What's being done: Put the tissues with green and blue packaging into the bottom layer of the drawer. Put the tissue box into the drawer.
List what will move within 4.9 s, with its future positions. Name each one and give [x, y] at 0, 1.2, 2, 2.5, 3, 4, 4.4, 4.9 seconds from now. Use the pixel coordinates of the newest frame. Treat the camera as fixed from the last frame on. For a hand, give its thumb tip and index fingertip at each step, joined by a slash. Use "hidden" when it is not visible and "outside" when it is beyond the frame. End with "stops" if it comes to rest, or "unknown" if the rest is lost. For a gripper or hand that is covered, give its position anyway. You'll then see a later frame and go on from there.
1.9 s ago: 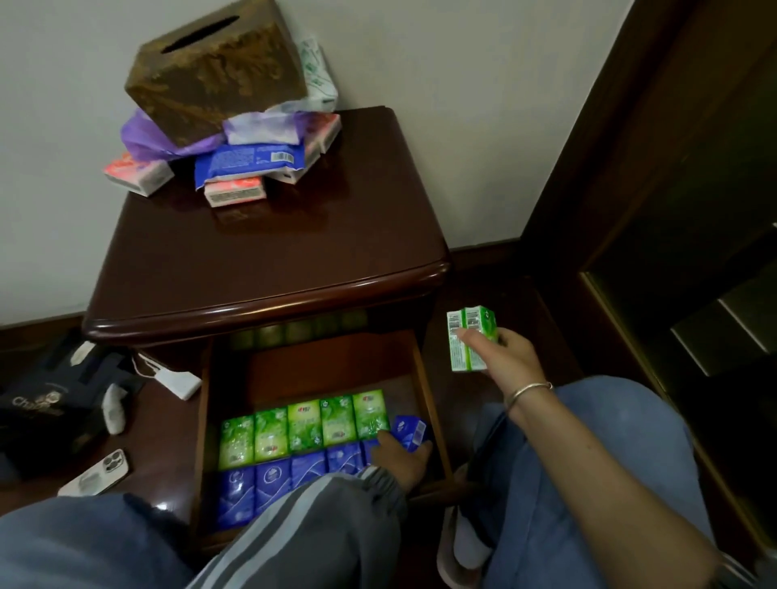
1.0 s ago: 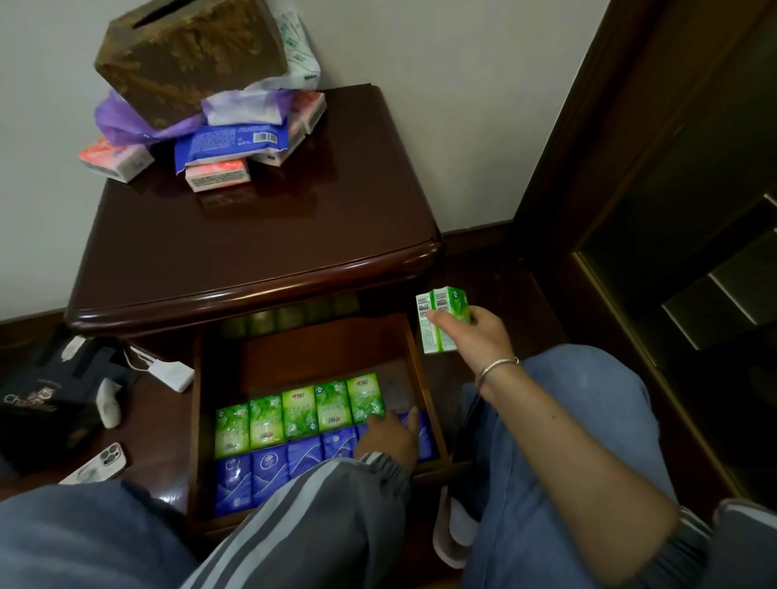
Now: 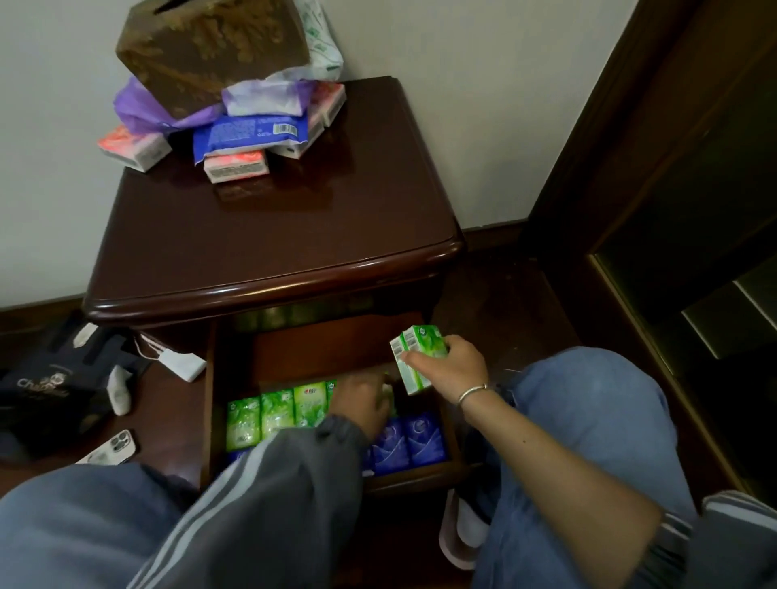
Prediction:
green pocket tissue packs: [419, 356] [399, 376] [402, 378] [400, 377] [407, 380] [408, 389] stops
brown and gold tissue box: [214, 49] [214, 49] [214, 49] [214, 49] [214, 49] [214, 49] [211, 13] [203, 6]
left hand: [387, 388]/[388, 377] [247, 401]/[201, 392] [254, 404]/[202, 393] [256, 404]/[200, 392] [259, 405]/[200, 391] [43, 278]/[35, 261] [192, 74]/[167, 29] [217, 53]/outside
right hand: [403, 353]/[423, 352] [386, 382]/[411, 349] [386, 388]/[411, 354] [382, 385]/[411, 346] [368, 392]/[393, 373] [357, 197]/[384, 167] stops

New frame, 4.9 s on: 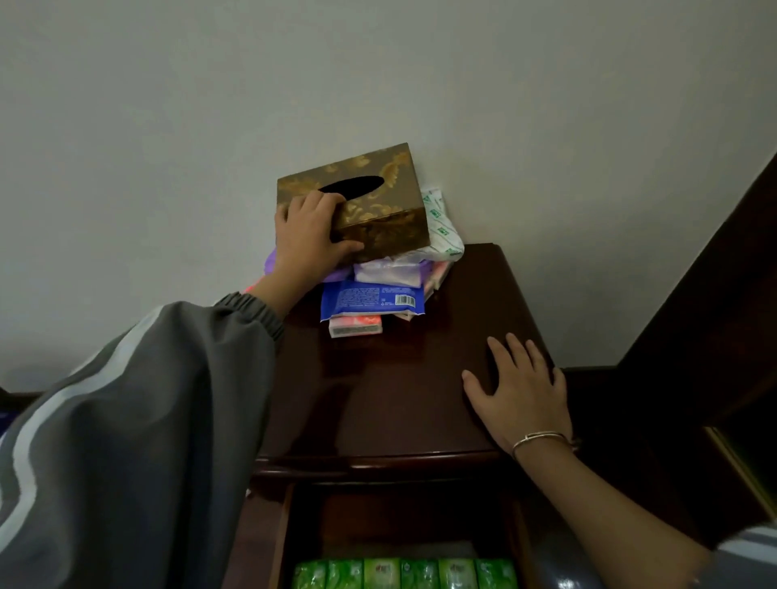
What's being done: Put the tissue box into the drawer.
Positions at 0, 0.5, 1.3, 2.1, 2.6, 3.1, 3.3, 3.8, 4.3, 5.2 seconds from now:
brown and gold tissue box: [354, 204] [245, 289] [293, 379] [287, 374] [281, 369] [285, 370] [283, 368] [341, 498] outside [373, 523]
white tissue pack with green print: [441, 228] [441, 228] [410, 227] [474, 287] outside [456, 511] stops
left hand: [360, 239]/[341, 197] [251, 363]/[217, 305] [287, 430]/[265, 377] [287, 430]/[265, 375] [288, 427]/[263, 374] [289, 428]/[264, 374] [289, 430]/[265, 375] outside/[303, 536] outside [295, 558]/[288, 536]
right hand: [466, 370]/[493, 337] [470, 374]/[494, 343] [443, 265]/[443, 225] [522, 341]/[512, 308] outside [453, 553]/[463, 524] [465, 567]/[476, 556] [451, 569]/[411, 556] outside [429, 511]/[431, 524]

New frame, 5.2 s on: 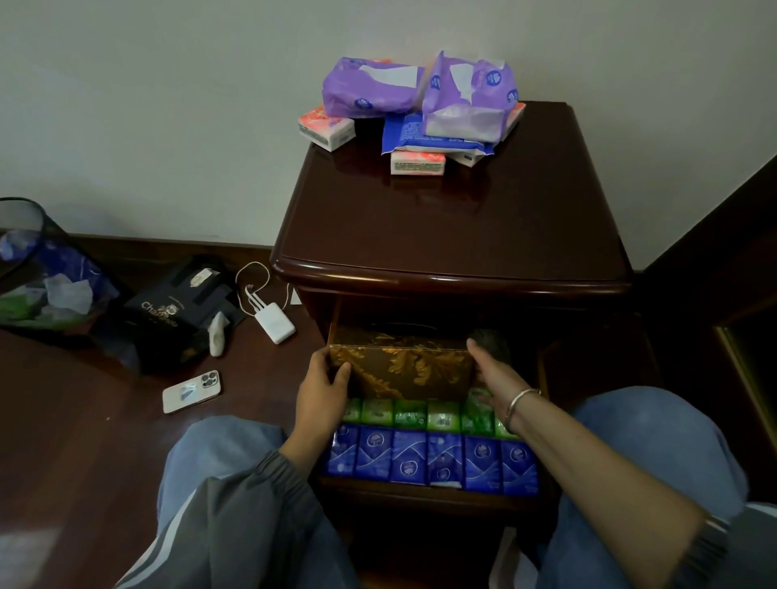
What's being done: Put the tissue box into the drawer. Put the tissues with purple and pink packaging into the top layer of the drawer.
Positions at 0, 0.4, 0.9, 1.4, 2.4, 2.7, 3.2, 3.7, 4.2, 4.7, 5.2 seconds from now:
wooden top drawer: [447, 308] [447, 308] [447, 308] [447, 308] [447, 308] [439, 317] [459, 328] [445, 355] [438, 380] [445, 382] [445, 382]
left hand: [345, 362]/[339, 348] [347, 349]/[341, 340] [339, 366]/[335, 330] [337, 371]/[327, 350] [329, 324]/[303, 294] [336, 317]/[312, 294] [334, 345]/[328, 294] [419, 373]/[394, 404] [408, 404]/[371, 461] [342, 229]/[334, 214] [355, 125]/[360, 81]
right hand: [466, 340]/[460, 357] [460, 331]/[457, 345] [451, 332]/[448, 333] [449, 359]/[451, 361] [571, 364]/[591, 355] [571, 353]/[587, 309] [610, 371]/[614, 336] [538, 396]/[566, 433] [550, 422]/[565, 484] [522, 199]/[552, 168] [503, 202]/[530, 175]

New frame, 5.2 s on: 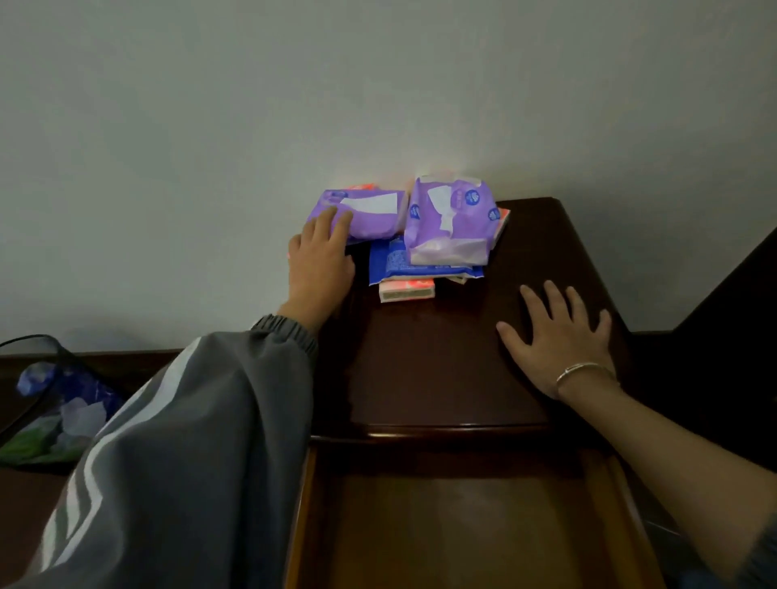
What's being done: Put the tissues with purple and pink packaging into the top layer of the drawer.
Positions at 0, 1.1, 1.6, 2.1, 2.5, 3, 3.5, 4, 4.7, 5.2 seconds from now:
purple soft tissue pack: [361, 213] [436, 211] [407, 224] [437, 358] [436, 371] [423, 487] [459, 537] [441, 511] [445, 534] [457, 526]
purple soft tissue pack: [450, 220] [476, 235] [456, 250] [495, 313] [500, 338] [581, 468] [556, 529] [534, 518] [540, 530] [559, 523]
left hand: [340, 259]/[342, 217] [459, 235]/[451, 224] [422, 277]/[412, 271] [510, 393]/[470, 369] [412, 411]/[373, 395] [373, 532]/[353, 564] outside [432, 572]/[399, 509] [419, 582]/[407, 577] [369, 369]/[356, 319]
right hand: [502, 321]/[526, 284] [500, 321]/[525, 283] [535, 308]/[538, 299] [524, 369]/[488, 381] [534, 388]/[523, 385] outside/[702, 587] outside/[656, 584] outside outside/[581, 576] [513, 325]/[532, 281]

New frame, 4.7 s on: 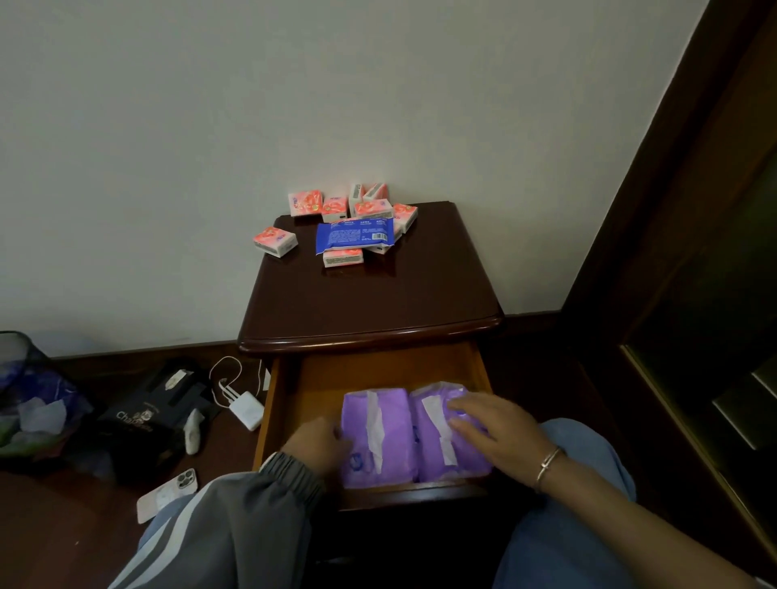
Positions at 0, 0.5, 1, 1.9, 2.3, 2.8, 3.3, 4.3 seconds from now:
purple soft tissue pack: [448, 431] [453, 407] stops
pink pocket tissue pack: [276, 240] [276, 240] [283, 240] [274, 242] [270, 244] [291, 295] [293, 290] [289, 281]
pink pocket tissue pack: [306, 203] [306, 203] [306, 203] [311, 207] [285, 222] [301, 281] [303, 281] [297, 273]
pair of pink pocket tissue packs: [387, 213] [387, 213] [387, 213] [387, 213] [387, 213] [387, 213] [382, 194] [417, 191]
left hand: [352, 435]/[345, 440] [316, 298]/[307, 268] [302, 242]/[273, 225] [309, 221]/[300, 200] [293, 233]/[279, 227] [317, 294]/[293, 277] [316, 294]/[293, 276] [309, 280]/[283, 274]
right hand: [452, 420]/[446, 403] [413, 273]/[427, 248] [410, 280]/[424, 258] [410, 280]/[423, 256] [410, 280]/[423, 258] [410, 227]/[417, 224] [367, 200]/[391, 183] [403, 192]/[437, 185]

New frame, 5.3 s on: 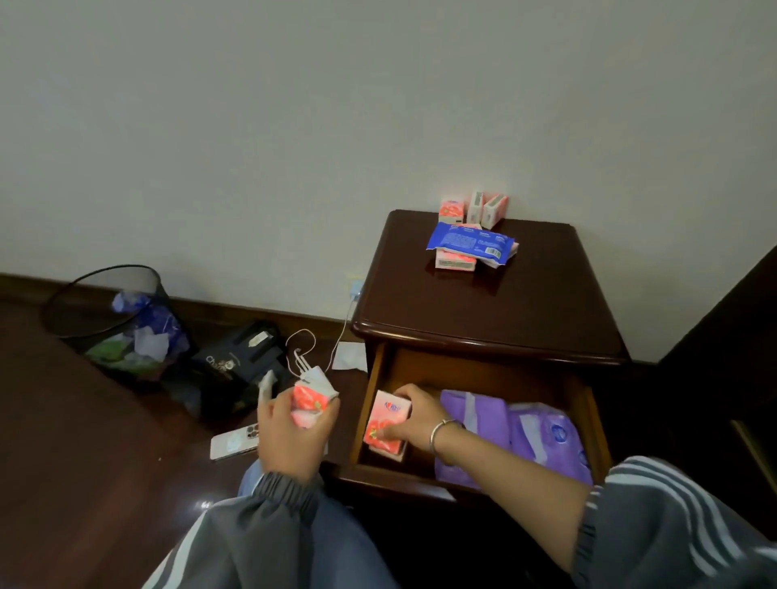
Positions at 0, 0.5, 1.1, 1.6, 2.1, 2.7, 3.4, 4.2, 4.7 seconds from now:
pink pocket tissue pack: [307, 410] [307, 429] [353, 413] [377, 397] [415, 379] [393, 398] stops
pink pocket tissue pack: [314, 393] [312, 413] [366, 393] [416, 396] [438, 363] [397, 378] hidden hidden hidden
pair of pink pocket tissue packs: [387, 424] [383, 443] stops
left hand: [335, 401]/[301, 392] [330, 416]/[294, 405] [386, 419]/[361, 372] [363, 385]/[368, 374] [363, 390]/[351, 378] [399, 433]/[369, 389] [399, 433]/[370, 388] [374, 412]/[372, 389] [369, 409]/[374, 394]
right hand: [376, 435]/[390, 400] [375, 460]/[392, 422] [356, 401]/[355, 395] [419, 397]/[412, 389] [427, 373]/[426, 364] [396, 386]/[398, 376] [391, 382]/[400, 379] [423, 384]/[398, 408] [416, 392]/[390, 435]

